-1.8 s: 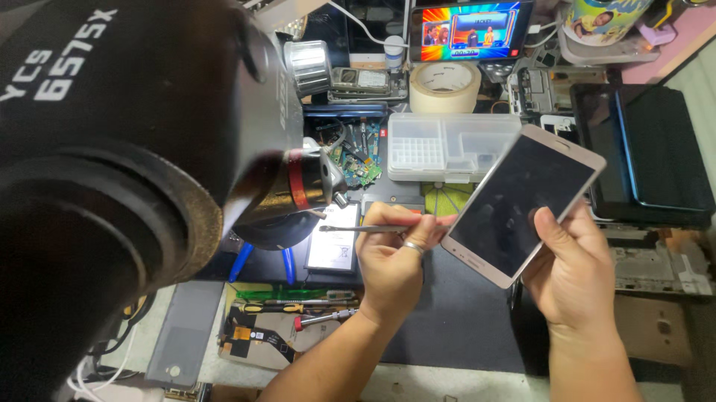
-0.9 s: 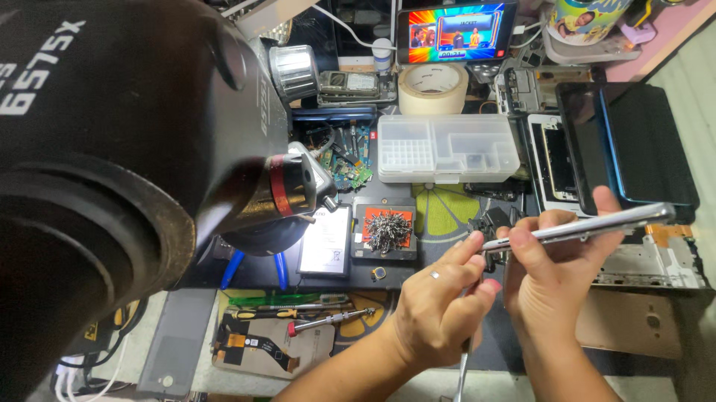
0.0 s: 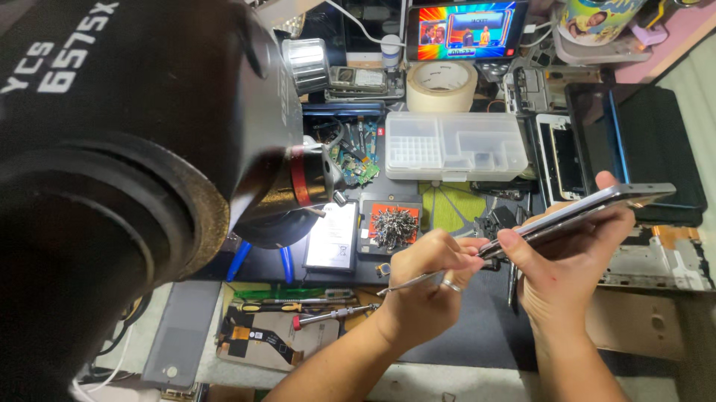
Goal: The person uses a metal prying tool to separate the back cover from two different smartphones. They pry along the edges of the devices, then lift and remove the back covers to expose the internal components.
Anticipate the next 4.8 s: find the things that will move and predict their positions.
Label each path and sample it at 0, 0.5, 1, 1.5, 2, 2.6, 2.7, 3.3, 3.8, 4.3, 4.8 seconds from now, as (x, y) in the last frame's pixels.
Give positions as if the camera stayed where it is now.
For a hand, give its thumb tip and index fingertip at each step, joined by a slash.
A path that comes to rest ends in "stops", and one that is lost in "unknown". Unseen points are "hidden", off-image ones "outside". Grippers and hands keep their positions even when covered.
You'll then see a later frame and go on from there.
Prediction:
metal prying tool: (427, 277) (420, 306) (408, 374) outside outside outside (370, 401) (400, 372) (419, 352) (355, 401) (385, 363)
smartphone body with screen: (573, 224) (542, 208) (530, 292) (462, 337) (462, 326) (484, 316) (482, 321) (476, 324) (476, 323) (469, 309) (465, 312)
silver phone back frame: (576, 211) (534, 194) (530, 289) (462, 322) (465, 311) (470, 315) (470, 322) (467, 325) (468, 325) (463, 308) (462, 308)
left hand: (479, 258)/(471, 261) (463, 256)/(460, 259) (445, 350)/(421, 368) (426, 375)/(411, 382) (431, 356)/(420, 358) (420, 360)/(408, 361) (413, 370)/(401, 370) (398, 390)/(391, 380) (406, 369)/(395, 379) (410, 353)/(407, 350) (414, 350)/(396, 356)
right hand: (502, 233)/(597, 190) (524, 224)/(552, 184) (529, 302)/(560, 278) (466, 378)/(479, 337) (455, 336)/(457, 319) (453, 339)/(462, 328) (452, 347)/(460, 336) (447, 364)/(454, 347) (452, 361)/(457, 345) (454, 333)/(463, 326) (458, 317)/(469, 321)

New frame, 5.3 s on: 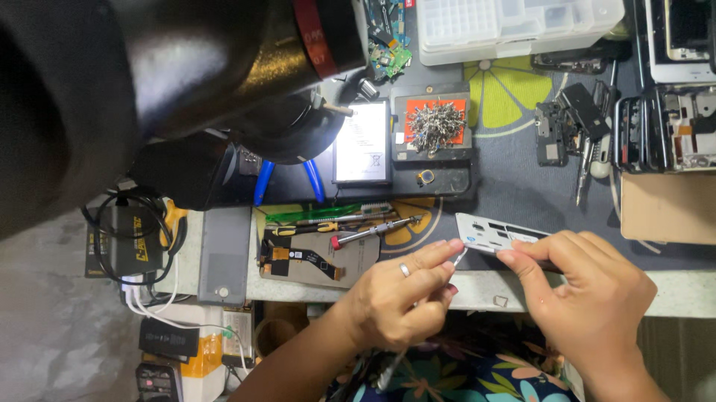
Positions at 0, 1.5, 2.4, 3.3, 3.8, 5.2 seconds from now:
metal prying tool: (423, 306) (427, 311) (402, 309) (457, 235) (538, 130) (469, 320)
smartphone body with screen: (517, 241) (518, 249) (520, 242) (567, 176) (592, 163) (609, 131)
silver phone back frame: (512, 237) (518, 234) (514, 228) (549, 154) hidden (595, 110)
left hand: (452, 282)/(426, 299) (447, 279)/(455, 268) (460, 269)/(451, 268) (571, 202)/(534, 213) (633, 112)/(600, 116) (587, 236)/(554, 254)
right hand: (508, 247)/(525, 251) (511, 244)/(531, 253) (518, 235)/(539, 245) (594, 162)/(580, 168) (497, 185)/(670, 93) (530, 164)/(696, 82)

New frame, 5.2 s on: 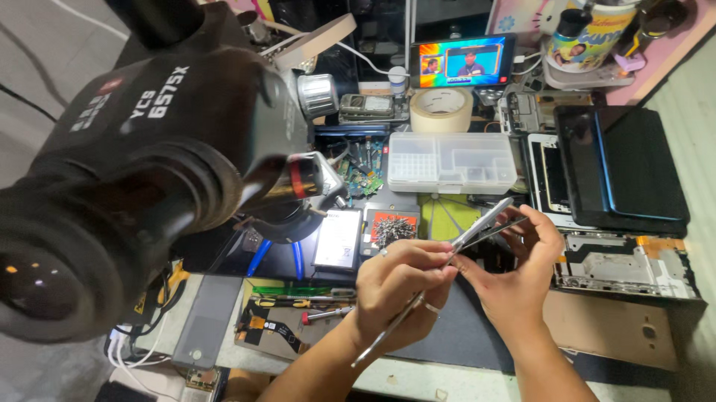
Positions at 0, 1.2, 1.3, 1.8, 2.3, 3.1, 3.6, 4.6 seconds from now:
metal prying tool: (401, 317) (456, 270) (451, 266) (421, 234) (409, 228) (414, 223) (420, 229) (428, 246)
smartphone body with screen: (490, 237) (491, 240) (489, 240) (504, 240) (523, 237) (530, 235) (532, 236) (514, 250)
silver phone back frame: (481, 224) (499, 233) (495, 235) (467, 212) (462, 205) (464, 207) (463, 212) (480, 233)
left hand: (459, 269)/(440, 273) (477, 302)/(443, 237) (474, 297)/(441, 234) (443, 260)/(444, 251) (422, 240)/(429, 240) (422, 238)/(427, 227) (425, 241)/(431, 229) (433, 255)/(439, 244)
right hand: (452, 255)/(522, 213) (537, 237)/(504, 186) (530, 237)/(500, 186) (558, 214)/(506, 198) (581, 210)/(525, 189) (590, 208)/(524, 190) (589, 209)/(526, 190) (517, 234)/(502, 198)

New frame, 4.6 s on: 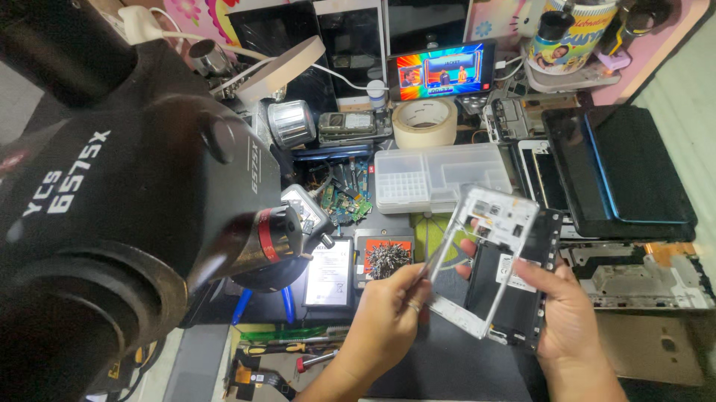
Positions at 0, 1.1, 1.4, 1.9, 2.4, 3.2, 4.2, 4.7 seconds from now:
metal prying tool: (423, 277) (439, 283) (406, 268) (392, 259) (487, 373) (470, 363) (569, 333) outside
smartphone body with screen: (517, 277) (483, 304) (478, 308) (475, 309) (499, 285) (472, 302) (445, 309) (456, 310)
silver phone back frame: (479, 259) (457, 301) (447, 305) (445, 311) (470, 274) (482, 256) (634, 346) (632, 353)
left hand: (429, 286)/(435, 273) (418, 289)/(416, 273) (410, 274)/(406, 265) (404, 271)/(402, 259) (471, 372)/(461, 329) (442, 332)/(466, 315) (581, 391)/(566, 381) outside/(600, 391)
right hand: (519, 261)/(499, 217) (478, 306)/(465, 258) (469, 311)/(457, 260) (470, 319)/(450, 265) (499, 284)/(477, 232) (526, 257)/(450, 253) (480, 264)/(413, 268) (496, 260)/(416, 266)

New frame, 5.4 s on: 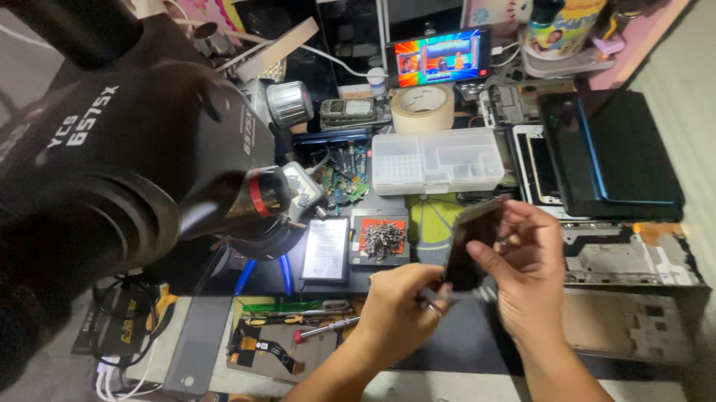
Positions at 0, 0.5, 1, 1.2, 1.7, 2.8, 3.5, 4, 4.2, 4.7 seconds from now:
metal prying tool: (453, 296) (408, 253) (407, 254) (410, 256) (418, 261) (418, 267) (381, 280) (409, 308) (411, 309) (419, 313)
smartphone body with screen: (473, 248) (467, 254) (456, 255) (454, 260) (452, 265) (460, 260) (491, 240) stops
left hand: (452, 290)/(444, 275) (430, 274)/(442, 268) (438, 280)/(437, 271) (444, 285)/(442, 276) (449, 295)/(442, 286) (450, 289)/(453, 282) (394, 275)/(443, 286) (461, 291)/(463, 278) (465, 298)/(464, 283) (463, 295)/(468, 276)
right hand: (472, 246)/(506, 204) (471, 242)/(495, 186) (470, 244)/(484, 195) (468, 242)/(476, 198) (456, 256)/(465, 199) (474, 235)/(459, 202) (532, 204)/(470, 193) (533, 207)/(470, 197) (533, 207)/(470, 195) (534, 204)/(473, 191)

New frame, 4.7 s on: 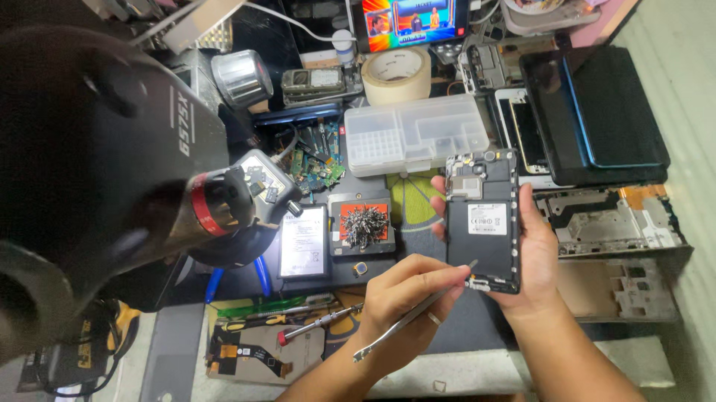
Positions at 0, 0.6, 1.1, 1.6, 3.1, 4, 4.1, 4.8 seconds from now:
metal prying tool: (412, 314) (435, 349) (432, 350) (423, 348) (387, 294) (410, 315) (409, 318) (405, 341)
smartphone body with screen: (483, 221) (493, 215) (494, 215) (483, 202) (475, 206) (476, 204) (473, 208) (454, 215)
left hand: (459, 290)/(465, 270) (479, 312)/(478, 303) (472, 304)/(473, 297) (443, 293)/(441, 280) (432, 270)/(426, 259) (434, 273)/(432, 268) stops
right hand: (531, 182)/(462, 170) (542, 184)/(485, 168) (544, 189)/(496, 171) (486, 203)/(516, 164) (469, 213)/(505, 165) (468, 217)/(506, 167) (463, 221)/(504, 170) (461, 222)/(483, 166)

